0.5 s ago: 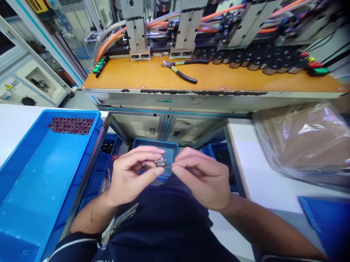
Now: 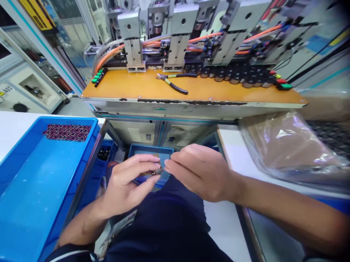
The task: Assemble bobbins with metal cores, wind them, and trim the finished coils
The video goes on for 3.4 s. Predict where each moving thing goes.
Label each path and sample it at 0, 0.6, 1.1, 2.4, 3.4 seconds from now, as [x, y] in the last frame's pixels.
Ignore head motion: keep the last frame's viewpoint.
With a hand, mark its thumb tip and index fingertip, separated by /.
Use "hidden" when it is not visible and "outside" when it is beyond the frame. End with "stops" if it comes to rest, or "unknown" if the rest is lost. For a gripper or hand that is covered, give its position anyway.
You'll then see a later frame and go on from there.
wound copper coil: [155, 172] [138, 164] [128, 157] [139, 161] [133, 165]
cutting pliers with black and green handles: [172, 81] [165, 76] [178, 115] [158, 180] [157, 184]
left hand: [155, 178]/[161, 168] [137, 171]/[141, 165] [129, 164]/[130, 157] [138, 168]/[141, 160] [136, 176]/[121, 167]
right hand: [170, 170]/[168, 170] [161, 86]/[172, 80] [181, 125]/[175, 109] [164, 192]/[151, 170] [174, 205]/[154, 174]

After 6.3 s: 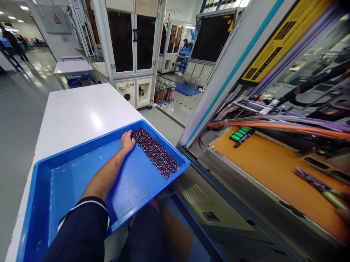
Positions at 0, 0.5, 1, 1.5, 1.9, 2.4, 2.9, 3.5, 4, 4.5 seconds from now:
left hand: [137, 136]/[134, 131] [157, 154]/[156, 137] unknown

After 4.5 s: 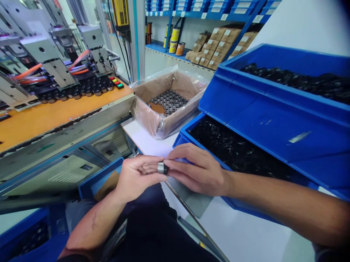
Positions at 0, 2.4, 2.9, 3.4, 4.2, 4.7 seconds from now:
silver metal core: [161, 168] [116, 164] [117, 164] [125, 154] [156, 167] [160, 170]
black plastic bobbin half: [166, 169] [119, 164] [120, 163] [123, 154] [153, 167] [158, 172]
black plastic bobbin half: hidden hidden hidden [215, 86] [162, 166] [163, 169]
left hand: [169, 181]/[165, 158] [124, 170]/[122, 158] [125, 170]/[123, 158] [132, 164]/[128, 149] [165, 179]/[160, 158] [172, 183]/[161, 160]

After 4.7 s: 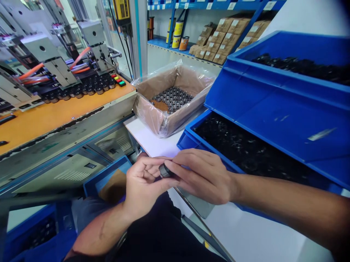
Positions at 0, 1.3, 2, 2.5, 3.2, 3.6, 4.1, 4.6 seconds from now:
silver metal core: [164, 171] [163, 166] [64, 94] hidden hidden hidden hidden hidden
black plastic bobbin half: [167, 170] [163, 162] hidden hidden hidden hidden hidden hidden
silver metal core: hidden hidden hidden hidden [169, 102] [146, 153] [154, 167] [163, 166]
black plastic bobbin half: hidden hidden hidden hidden hidden [184, 130] [169, 168] [169, 167]
left hand: [177, 185]/[165, 160] [159, 168]/[160, 158] [76, 94]/[71, 87] [170, 94]/[167, 90] [169, 106]/[169, 98] [151, 162]/[148, 146] [161, 179]/[155, 159] [173, 180]/[166, 158]
right hand: [171, 178]/[168, 169] [169, 171]/[164, 159] [201, 131]/[200, 131] [209, 137]/[200, 139] [208, 127]/[201, 129] [190, 135]/[186, 133] [169, 174]/[170, 175] [171, 172]/[170, 174]

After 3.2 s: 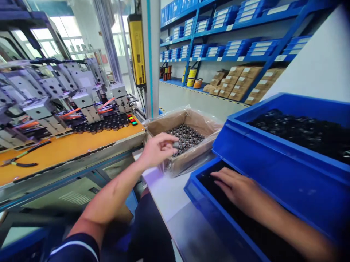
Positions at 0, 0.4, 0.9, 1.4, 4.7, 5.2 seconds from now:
silver metal core: [176, 146] [142, 203] [148, 222] [157, 224] [121, 211] [151, 229]
black plastic bobbin half: hidden [182, 186] [162, 229] [163, 227] [119, 211] [148, 227]
left hand: [175, 150]/[176, 142] [146, 214]/[145, 195] [153, 240]/[149, 213] [165, 247]/[161, 214] [128, 227]/[127, 204] [159, 252]/[157, 220]
right hand: [217, 179]/[209, 179] [188, 193]/[184, 191] [162, 237]/[163, 239] [164, 235]/[162, 238] unknown

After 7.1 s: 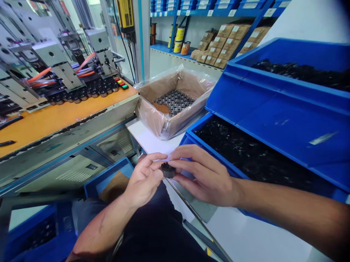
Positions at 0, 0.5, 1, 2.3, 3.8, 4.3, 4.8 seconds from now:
silver metal core: [168, 172] [169, 175] [92, 108] hidden hidden hidden hidden
left hand: [162, 171]/[168, 157] [170, 182]/[172, 168] [95, 110]/[93, 107] unknown
right hand: [175, 173]/[168, 167] [175, 177]/[169, 172] [175, 155]/[171, 148] [212, 142]/[210, 151] [175, 178]/[165, 173] [172, 181]/[166, 172] [171, 180]/[166, 174]

